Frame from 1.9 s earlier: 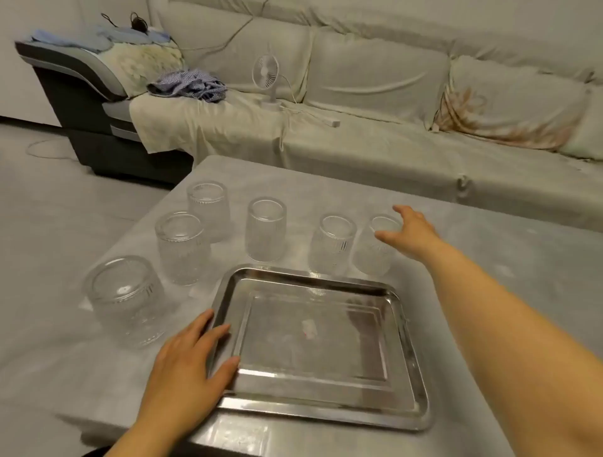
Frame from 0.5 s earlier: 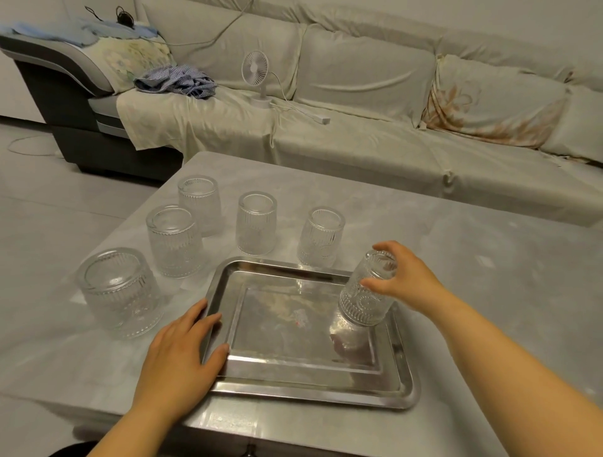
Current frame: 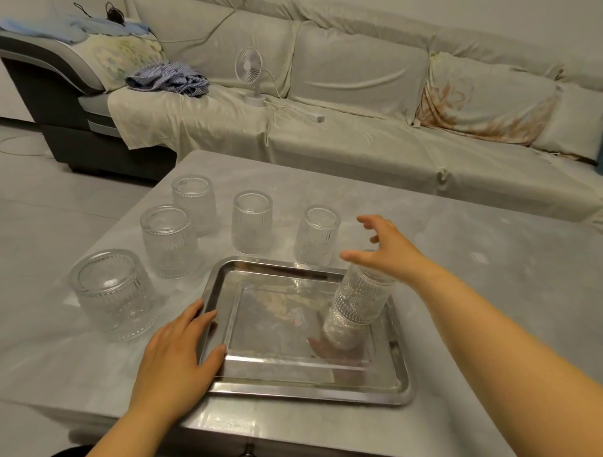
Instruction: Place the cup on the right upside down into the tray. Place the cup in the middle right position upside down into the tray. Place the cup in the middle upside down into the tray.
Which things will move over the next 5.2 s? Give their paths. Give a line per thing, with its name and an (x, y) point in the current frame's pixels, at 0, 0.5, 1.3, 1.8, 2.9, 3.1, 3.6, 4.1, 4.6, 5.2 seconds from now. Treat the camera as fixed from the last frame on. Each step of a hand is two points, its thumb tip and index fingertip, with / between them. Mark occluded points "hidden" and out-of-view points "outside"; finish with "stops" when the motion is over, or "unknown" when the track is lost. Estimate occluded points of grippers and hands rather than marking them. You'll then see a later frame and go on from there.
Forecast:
clear ribbed glass cup: (317, 236) (314, 237) (302, 287) (308, 289) stops
clear ribbed glass cup: (252, 222) (252, 222) (252, 222) (252, 222) (248, 223) (238, 216) (325, 298) (381, 349) (372, 345) (365, 340)
left hand: (227, 345)/(215, 308) (229, 340)/(218, 303) (225, 341)/(217, 309) (227, 340)/(218, 308) (213, 327)/(204, 290) (213, 327)/(204, 292) (217, 340)/(210, 308) (220, 346)/(212, 314) (220, 344)/(212, 313) (78, 364)/(69, 351)
right hand: (336, 254)/(352, 214) (294, 230)/(306, 198) (289, 286)/(286, 239) (297, 285)/(289, 243) (229, 218)/(242, 185) (225, 212)/(240, 173) (309, 305)/(321, 227) (365, 347)/(372, 281) (352, 340)/(361, 280) (233, 302)/(244, 243)

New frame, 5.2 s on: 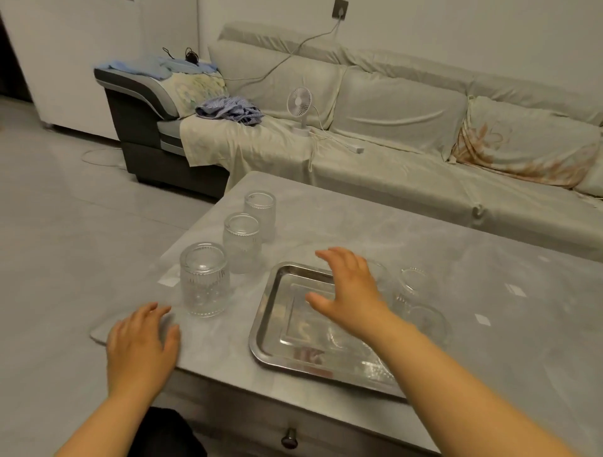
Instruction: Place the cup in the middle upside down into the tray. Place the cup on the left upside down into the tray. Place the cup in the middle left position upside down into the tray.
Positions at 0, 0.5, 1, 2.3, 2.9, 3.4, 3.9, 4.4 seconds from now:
clear ribbed glass cup: (204, 279) (201, 281) (263, 264) (329, 327) (337, 333) stops
clear ribbed glass cup: (242, 242) (242, 242) (242, 242) (242, 242) (239, 243) (247, 236) (301, 265) (297, 275)
left hand: (176, 328)/(165, 319) (165, 328)/(156, 314) (170, 323)/(159, 304) (247, 303)/(246, 294) (264, 317)/(250, 299) stops
right hand: (302, 291)/(311, 246) (179, 281)/(193, 234) (249, 270)/(264, 210) (307, 294)/(314, 249) (229, 241)/(239, 203) (239, 232)/(247, 197) (296, 263)/(290, 227) (293, 278)/(287, 237)

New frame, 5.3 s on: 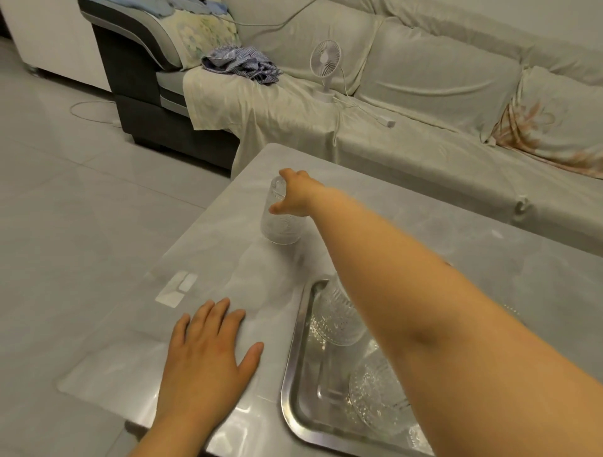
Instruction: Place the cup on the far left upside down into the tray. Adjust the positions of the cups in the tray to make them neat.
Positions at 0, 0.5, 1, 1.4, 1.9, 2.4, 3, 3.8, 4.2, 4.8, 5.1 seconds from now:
clear ribbed glass cup: (341, 309) (341, 309) (341, 309) (341, 309) (341, 309) (341, 309) (366, 305) (397, 318) (401, 319) (401, 319) (395, 315)
clear ribbed glass cup: (284, 210) (278, 201) (347, 364) (335, 382) (348, 383) (350, 375) (353, 368) (372, 375) stops
left hand: (259, 341)/(245, 308) (260, 332)/(245, 299) (271, 366)/(271, 342) (284, 379)/(285, 343) (284, 379)/(285, 343) (315, 326)/(309, 296) (356, 304)/(351, 277) (382, 309)/(383, 284) (464, 316)/(443, 255) (463, 337)/(451, 277) (461, 321)/(445, 265)
right hand: (268, 207)/(282, 169) (269, 204)/(281, 155) (345, 386)/(336, 285) (336, 402)/(324, 311) (345, 399)/(337, 308) (595, 417)/(569, 387) (527, 430)/(511, 389) (529, 435)/(504, 407) (528, 434)/(504, 406) (526, 429)/(504, 398) (528, 430)/(506, 398)

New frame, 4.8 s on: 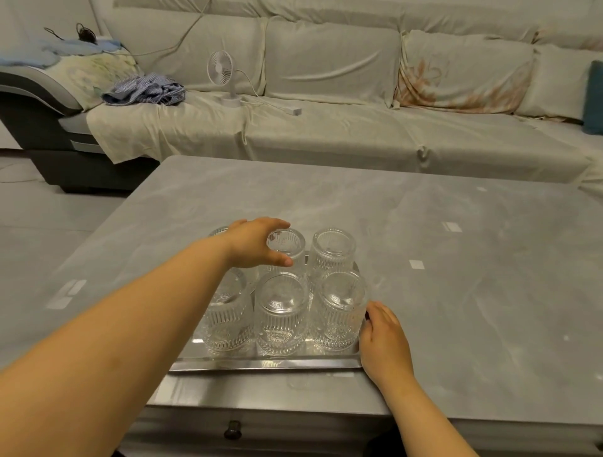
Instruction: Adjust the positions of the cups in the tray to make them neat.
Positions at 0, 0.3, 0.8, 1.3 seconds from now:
left hand: (293, 261)/(289, 219) (285, 248)/(277, 211) (209, 246)/(226, 252) (161, 312)/(164, 294)

